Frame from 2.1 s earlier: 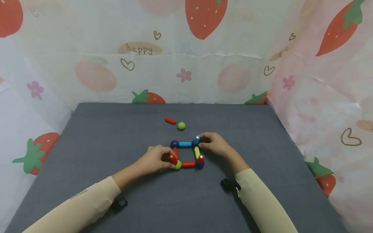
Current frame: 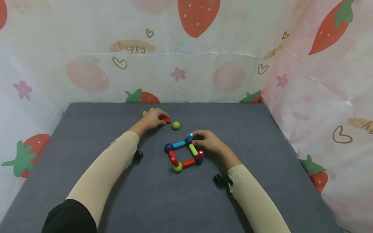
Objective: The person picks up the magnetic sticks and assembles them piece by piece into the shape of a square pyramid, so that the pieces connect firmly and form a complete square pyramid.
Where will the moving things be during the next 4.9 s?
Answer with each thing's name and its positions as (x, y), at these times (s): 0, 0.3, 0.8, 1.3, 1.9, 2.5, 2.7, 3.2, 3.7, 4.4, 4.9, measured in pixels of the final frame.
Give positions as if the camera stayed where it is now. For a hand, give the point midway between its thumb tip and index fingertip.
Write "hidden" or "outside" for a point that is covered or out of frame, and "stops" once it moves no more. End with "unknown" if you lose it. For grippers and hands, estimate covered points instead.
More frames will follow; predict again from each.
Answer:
red magnetic stick: (166, 120) (166, 121) (165, 120) (165, 127) (168, 140) (168, 140) (168, 140) (169, 139) (173, 142) stops
left hand: (167, 120) (167, 121) (166, 122) (165, 127) (168, 139) (168, 140) (168, 140) (170, 139) (174, 140) (169, 153) (173, 158)
right hand: (188, 138) (188, 139) (188, 139) (188, 138) (188, 138) (188, 140) (189, 140) (188, 138) (184, 138) (196, 142) (194, 155)

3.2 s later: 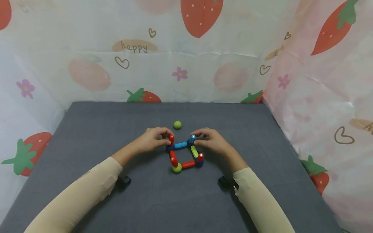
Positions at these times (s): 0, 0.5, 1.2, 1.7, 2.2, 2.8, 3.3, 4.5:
left hand: (171, 139) (176, 140) (170, 153) (175, 158) (177, 152) (178, 151) (176, 150) (176, 144)
right hand: (190, 138) (186, 138) (197, 142) (196, 154) (188, 152) (183, 152) (184, 149) (183, 144)

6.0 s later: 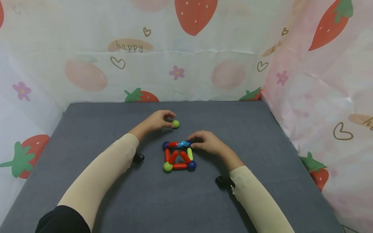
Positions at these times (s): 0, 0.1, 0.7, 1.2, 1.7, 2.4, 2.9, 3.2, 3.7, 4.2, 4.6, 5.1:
green magnetic ball: (175, 124) (175, 124) (175, 124) (173, 121) (176, 132) (178, 144) stops
left hand: (174, 121) (174, 122) (175, 123) (174, 121) (176, 132) (178, 143) (178, 145) (179, 145) (179, 146) (179, 145) (177, 145) (175, 144)
right hand: (187, 141) (187, 141) (186, 141) (186, 141) (186, 141) (186, 141) (186, 141) (186, 141) (182, 143) (183, 143) (183, 153) (183, 155)

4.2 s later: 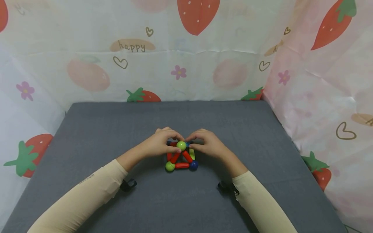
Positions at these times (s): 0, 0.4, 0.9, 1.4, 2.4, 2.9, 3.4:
left hand: (181, 145) (179, 144) (177, 144) (176, 143) (180, 143) (174, 147) (171, 153)
right hand: (185, 143) (186, 153) stops

